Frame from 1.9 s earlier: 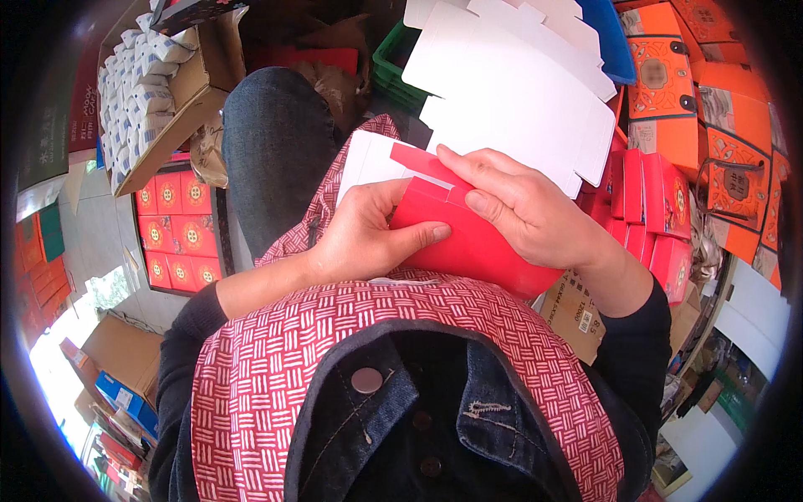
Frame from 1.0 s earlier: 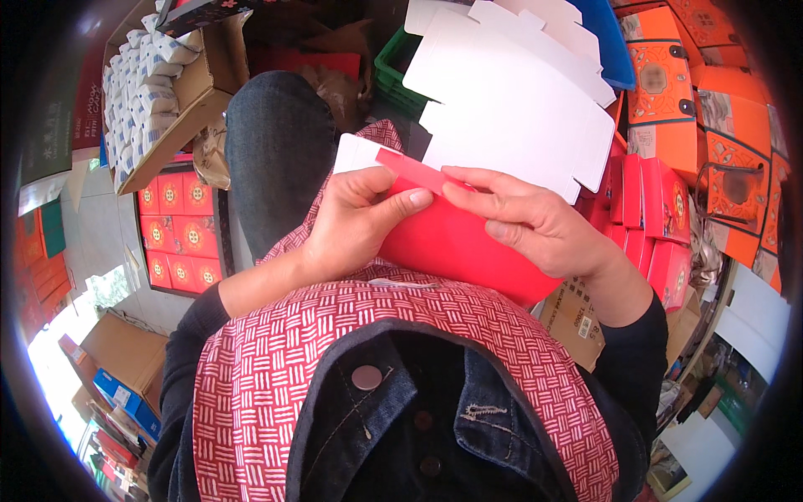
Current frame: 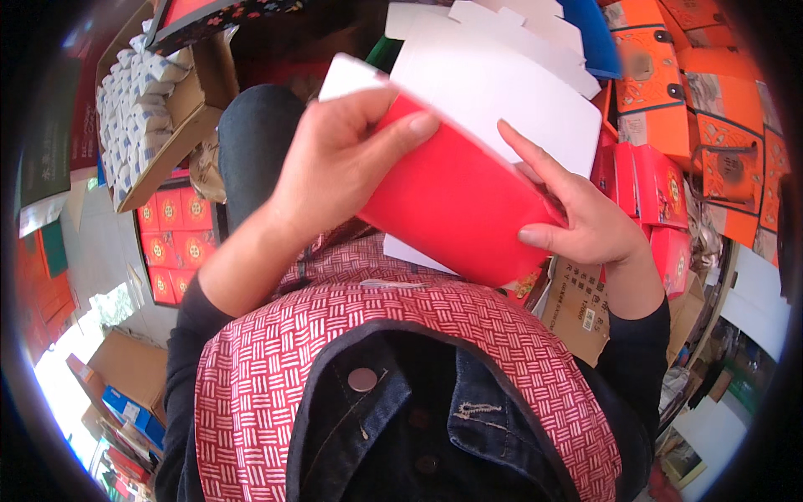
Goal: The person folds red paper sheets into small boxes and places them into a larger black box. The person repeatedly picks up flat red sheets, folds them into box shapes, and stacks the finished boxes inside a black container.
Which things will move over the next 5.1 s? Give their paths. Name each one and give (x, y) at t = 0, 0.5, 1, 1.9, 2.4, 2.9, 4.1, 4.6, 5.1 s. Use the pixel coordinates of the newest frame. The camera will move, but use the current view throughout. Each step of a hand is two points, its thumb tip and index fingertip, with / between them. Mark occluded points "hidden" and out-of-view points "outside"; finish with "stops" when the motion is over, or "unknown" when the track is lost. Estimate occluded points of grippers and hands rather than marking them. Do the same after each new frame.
red paper box: (452, 195) (519, 111) (510, 101) (500, 94) (485, 91) (509, 127) (488, 163) (504, 176) (505, 175)
left hand: (434, 124)/(429, 123) (498, 210)/(501, 207) (490, 177)/(497, 159) (482, 175)/(486, 148) (478, 174)/(480, 147) (439, 252)/(448, 244) (478, 71)/(482, 66) (492, 97)/(507, 81) (498, 106)/(502, 49)
right hand: (519, 230)/(500, 133) (527, 173)/(561, 139) (546, 170)/(546, 140) (526, 180)/(542, 148) (509, 176)/(539, 145) (515, 163)/(533, 136) (557, 129)/(555, 109) (564, 95)/(555, 102) (543, 103)/(525, 77)

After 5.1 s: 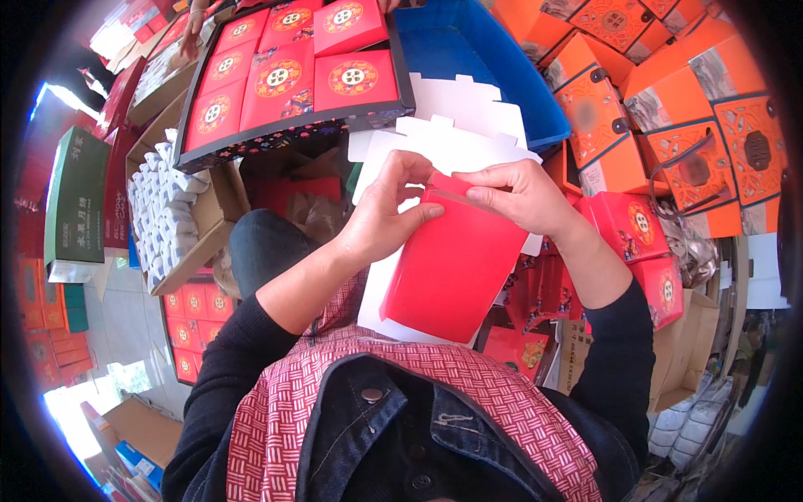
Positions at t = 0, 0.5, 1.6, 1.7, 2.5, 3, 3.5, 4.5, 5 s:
red paper box: (452, 264) (451, 265) (444, 265) (446, 266) (441, 268) (443, 267) (458, 278) (445, 281) (390, 277)
left hand: (437, 209)/(432, 161) (443, 214)/(445, 174) (439, 204)/(432, 187) (439, 206)/(435, 188) (431, 208)/(432, 196) (423, 207)/(426, 189) (420, 226)/(455, 206) (437, 264)/(434, 239) (380, 271)/(352, 218)
right hand: (472, 196)/(456, 177) (466, 197)/(458, 187) (501, 216)/(502, 205) (502, 223)/(504, 205) (505, 217)/(503, 199) (511, 219)/(507, 201) (551, 252)/(545, 228) (533, 256)/(524, 245) (437, 242)/(430, 206)

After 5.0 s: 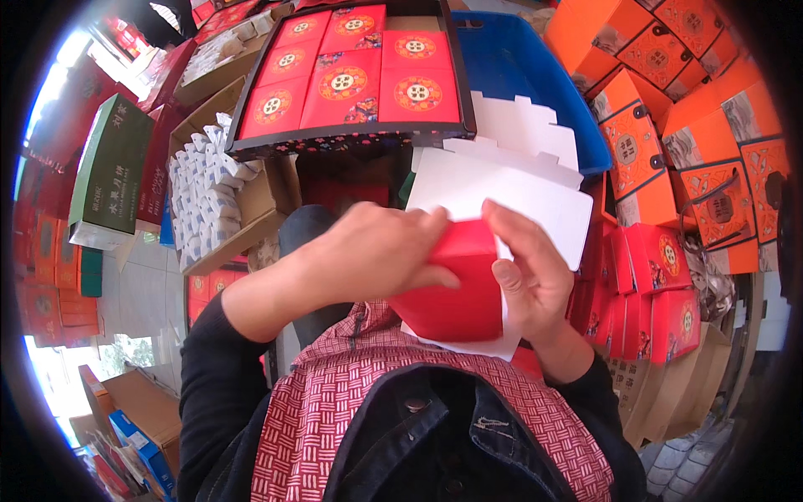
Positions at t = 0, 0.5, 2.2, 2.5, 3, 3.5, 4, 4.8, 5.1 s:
red paper box: (454, 282) (227, 272) (280, 295) (298, 287) (313, 270) (309, 268) (281, 279) (279, 284) (285, 275)
left hand: (441, 277)/(419, 224) (215, 308)/(239, 295) (246, 278)/(248, 242) (263, 244)/(256, 214) (284, 225)/(278, 204) (283, 223)/(296, 217) (295, 242)/(289, 232) (293, 242)/(281, 220) (286, 243)/(282, 230)
right hand: (504, 254)/(500, 220) (313, 191)/(307, 185) (322, 239)/(346, 169) (331, 230)/(341, 180) (341, 202)/(345, 188) (366, 201)/(363, 193) (314, 227)/(317, 222) (312, 227)/(299, 220) (350, 213)/(336, 201)

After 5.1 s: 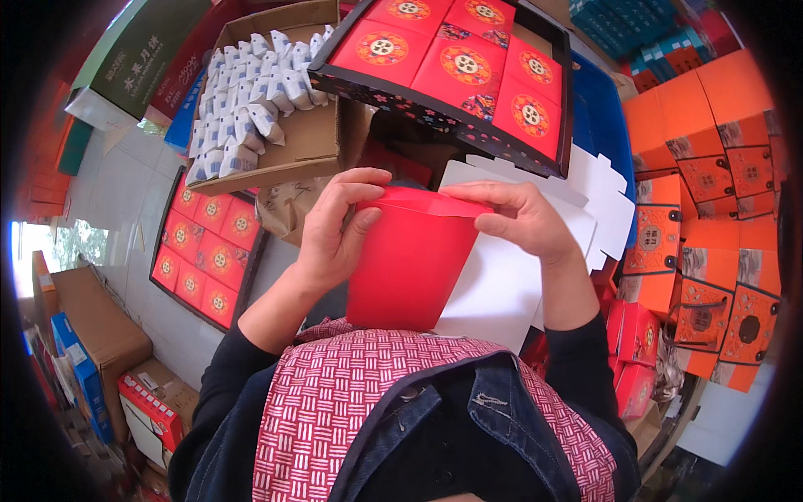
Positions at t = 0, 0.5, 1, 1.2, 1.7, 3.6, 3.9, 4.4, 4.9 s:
red paper box: (408, 261) (412, 265) (410, 266) (413, 267) (412, 265) (649, 350) (661, 354) stops
red and white paper box blank: (508, 276) (508, 276) (508, 276) (508, 276) (508, 276) (518, 262) (518, 271) (505, 254) (526, 254)
left hand: (376, 209)/(379, 193) (375, 208)/(383, 193) (387, 217)/(391, 199) (403, 230)/(401, 205) (419, 234)/(402, 196) (446, 272)/(455, 257) (447, 269)/(441, 239) (446, 264)/(437, 239) (480, 238)/(480, 237)
right hand: (474, 214)/(453, 191) (465, 191)/(452, 187) (485, 218)/(469, 188) (481, 209)/(466, 192) (475, 229)/(466, 209) (658, 368)/(659, 383) (563, 320)/(574, 304) (485, 353)/(493, 335) (503, 353)/(509, 337)

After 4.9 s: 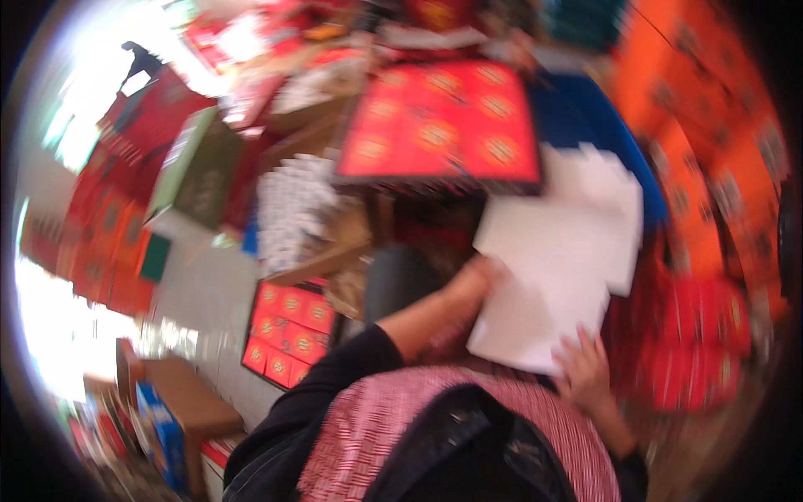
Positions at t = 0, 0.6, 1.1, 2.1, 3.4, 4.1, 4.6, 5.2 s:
red and white paper box blank: (546, 270) (586, 306) (579, 294) (573, 283) (563, 310) (532, 344) (530, 350) (525, 349)
left hand: (505, 272)/(506, 271) (510, 285)/(504, 266) (510, 381)/(546, 363) (526, 379)/(544, 362) (511, 304)/(517, 274) (504, 330)/(505, 323) stops
right hand: (554, 373)/(557, 356) (598, 338)/(603, 322) (589, 193)/(586, 175) (588, 195)/(589, 191) (563, 239)/(565, 237) (552, 281)/(537, 300) (534, 322)/(519, 300) (533, 323)/(516, 306)

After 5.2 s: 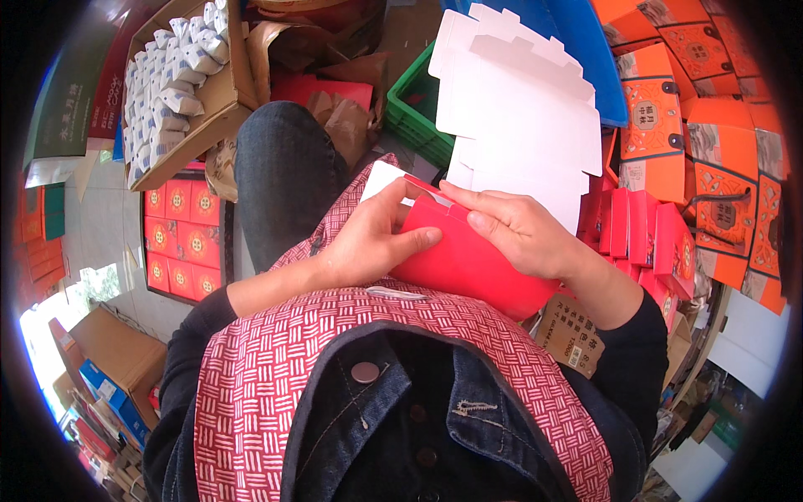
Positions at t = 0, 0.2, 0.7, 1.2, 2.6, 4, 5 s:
red and white paper box blank: (467, 255) (466, 255) (459, 252) (458, 196) (509, 125) (521, 162) (501, 200)
left hand: (434, 227)/(433, 211) (429, 214)/(434, 214) (424, 200)/(430, 204) (442, 103)/(435, 111) (506, 189)/(509, 171) (473, 290)/(479, 289) (494, 114)/(502, 113)
right hand: (474, 216)/(447, 188) (470, 220)/(444, 188) (482, 235)/(448, 198) (531, 255)/(519, 174) (545, 176)/(547, 159) (533, 184)/(546, 165) (572, 174)/(571, 160)

